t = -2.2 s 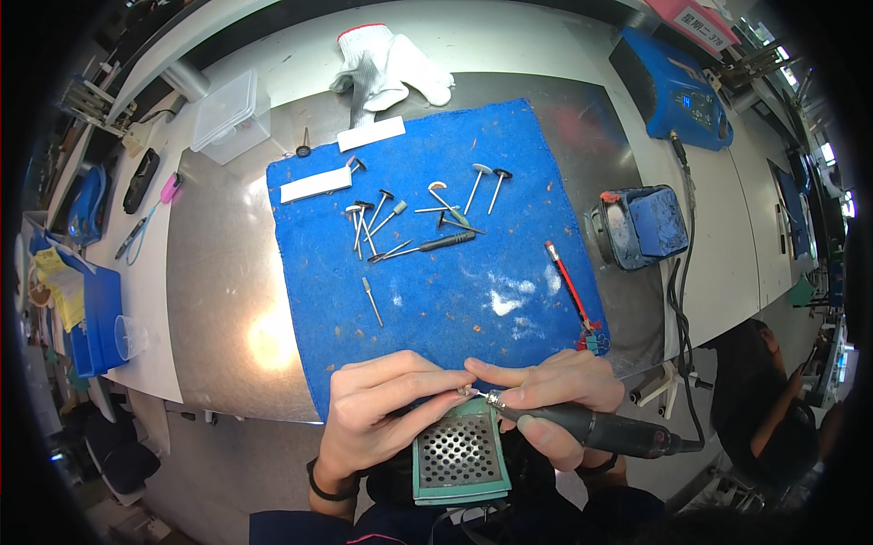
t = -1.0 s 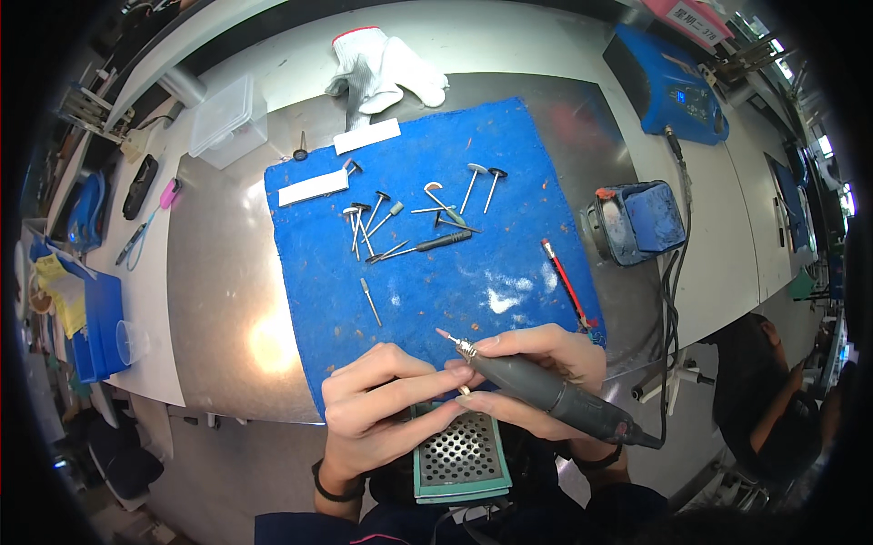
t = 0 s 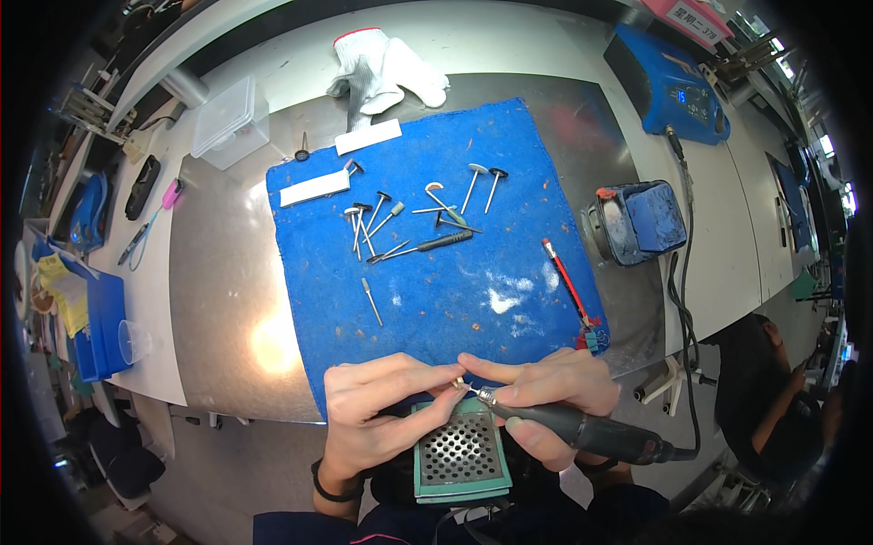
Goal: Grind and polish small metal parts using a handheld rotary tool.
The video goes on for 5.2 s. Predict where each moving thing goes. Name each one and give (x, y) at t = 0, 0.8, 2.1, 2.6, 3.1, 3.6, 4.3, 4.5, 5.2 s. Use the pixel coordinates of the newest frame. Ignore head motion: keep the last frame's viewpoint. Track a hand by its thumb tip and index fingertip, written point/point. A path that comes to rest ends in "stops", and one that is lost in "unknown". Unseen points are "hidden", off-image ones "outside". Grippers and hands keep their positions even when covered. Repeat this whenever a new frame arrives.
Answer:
black handheld rotary tool: (580, 429) (581, 431) (581, 428) (583, 427) (547, 389) (589, 407) (586, 417) stops
pink-tipped grinding bit: (469, 388) (469, 392) (469, 392) (472, 387) (438, 338) (487, 369) (472, 383) stops
right hand: (510, 425)/(498, 395) (510, 423)/(498, 395) (509, 425)/(495, 394) (513, 418)/(501, 386) (466, 394)/(468, 346) (531, 400)/(520, 363) (520, 412)/(507, 380) stops

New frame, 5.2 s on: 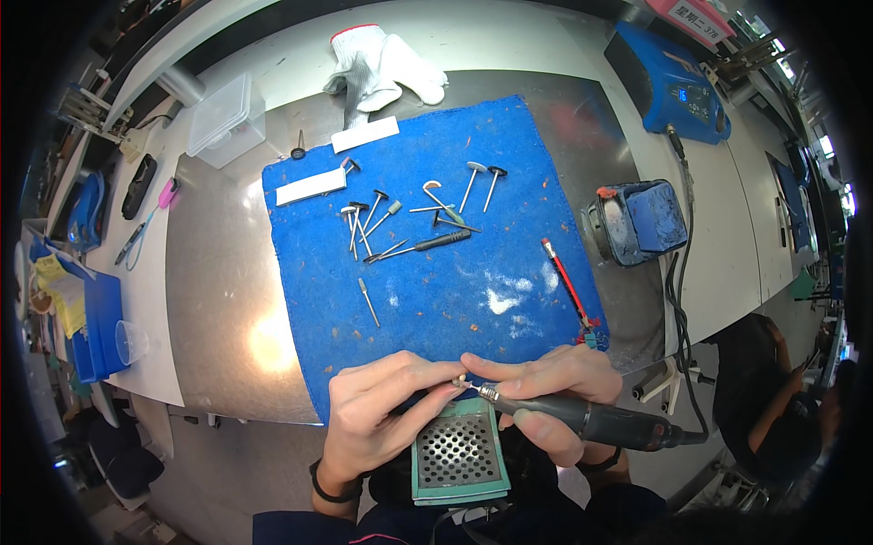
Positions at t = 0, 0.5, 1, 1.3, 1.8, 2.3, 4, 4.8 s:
black handheld rotary tool: (585, 418) (580, 390) (544, 387) (587, 410) (587, 419) (587, 418) (555, 428) (589, 496)
pink-tipped grinding bit: (471, 386) (482, 324) (438, 331) (483, 367) (471, 385) (472, 385) (385, 326) hidden
right hand: (519, 413)/(504, 385) (510, 380)/(501, 351) (468, 386)/(471, 336) (528, 395)/(518, 359) (524, 416)/(507, 386) (526, 415)/(506, 385) (581, 448)/(490, 328) (527, 483)/(534, 465)

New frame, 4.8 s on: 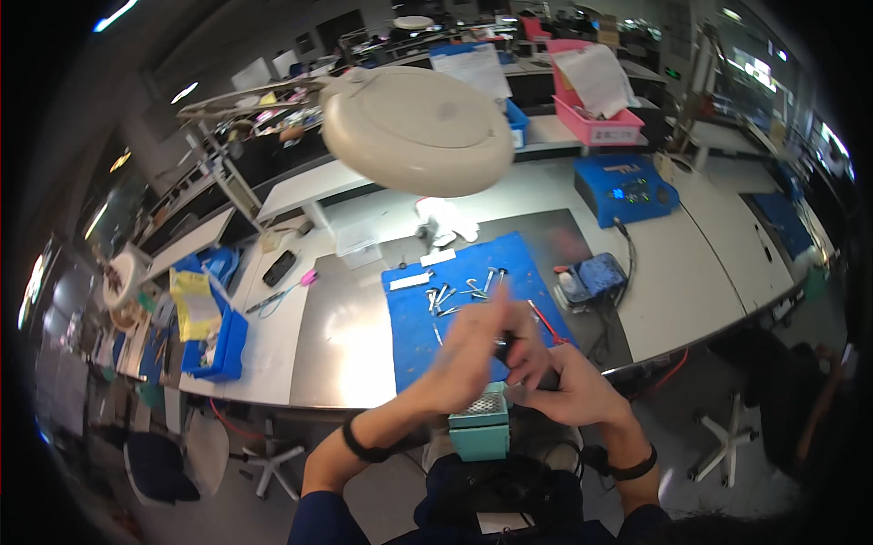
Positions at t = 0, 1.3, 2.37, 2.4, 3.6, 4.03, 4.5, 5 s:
black handheld rotary tool: (529, 365) (563, 332) (514, 384) (514, 384) (493, 341) (560, 350) (534, 356) (533, 358)
small metal part: hidden (473, 360) hidden hidden hidden hidden hidden (492, 390)
green-tipped polishing bit: hidden hidden (460, 349) (460, 349) (413, 288) (503, 309) (488, 328) (473, 347)
left hand: (499, 275)/(502, 362) (450, 284)/(452, 278) (452, 345)/(449, 324) (452, 344)/(449, 324) (467, 254)/(442, 321) (488, 351)/(499, 342) (473, 371)/(475, 357) (481, 379)/(478, 365)
right hand: (512, 395)/(517, 388) (560, 344)/(576, 355) (501, 396)/(531, 398) (501, 395)/(531, 397) (510, 434)/(515, 413) (549, 348)/(534, 301) (498, 349)/(497, 332) (494, 365)/(491, 344)

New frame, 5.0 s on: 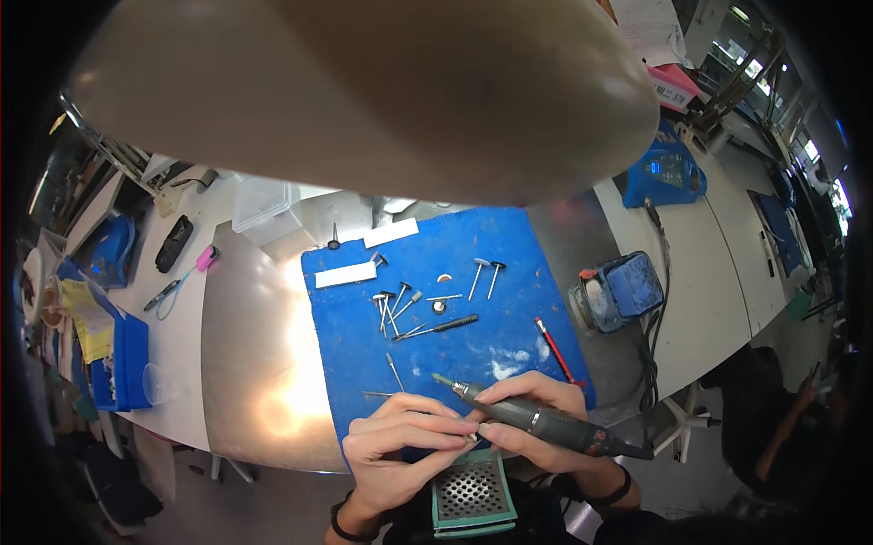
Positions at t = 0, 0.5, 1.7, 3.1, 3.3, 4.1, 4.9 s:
black handheld rotary tool: (546, 424) (546, 421) (575, 459) stops
green-tipped polishing bit: (446, 381) (453, 376) (483, 433) (480, 436) (483, 432) (481, 436) (481, 442)
left hand: (466, 444)/(464, 433) (467, 437)/(467, 410) (469, 438)/(465, 421) stops
right hand: (486, 431)/(481, 395) (482, 436)/(484, 389) (518, 457)/(507, 430) (515, 455)/(498, 438) (514, 456)/(499, 434) (515, 453)/(497, 438) (513, 464)/(498, 438)

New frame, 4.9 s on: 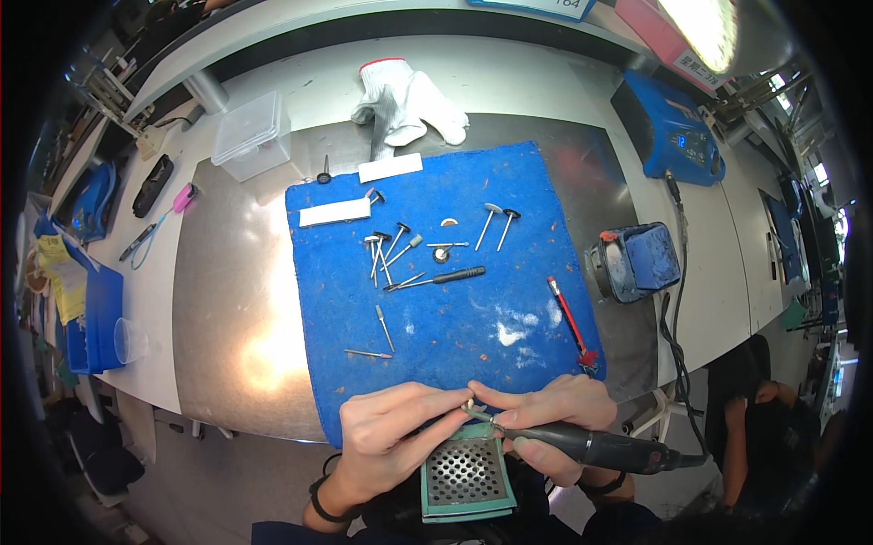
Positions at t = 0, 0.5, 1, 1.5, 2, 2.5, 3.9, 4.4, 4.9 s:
black handheld rotary tool: (584, 444) (585, 444) (585, 445) (592, 428) (557, 415) (593, 440) stops
green-tipped polishing bit: (480, 416) (481, 413) (481, 413) (499, 377) (458, 367) (492, 406) (485, 411) stops
right hand: (514, 442)/(500, 413) (516, 441)/(500, 411) (516, 441)/(500, 411) (529, 411)/(515, 380) (477, 422)/(481, 369) (534, 430)/(519, 401) (523, 441)/(508, 416) (531, 437)/(506, 413) (535, 438)/(506, 413)

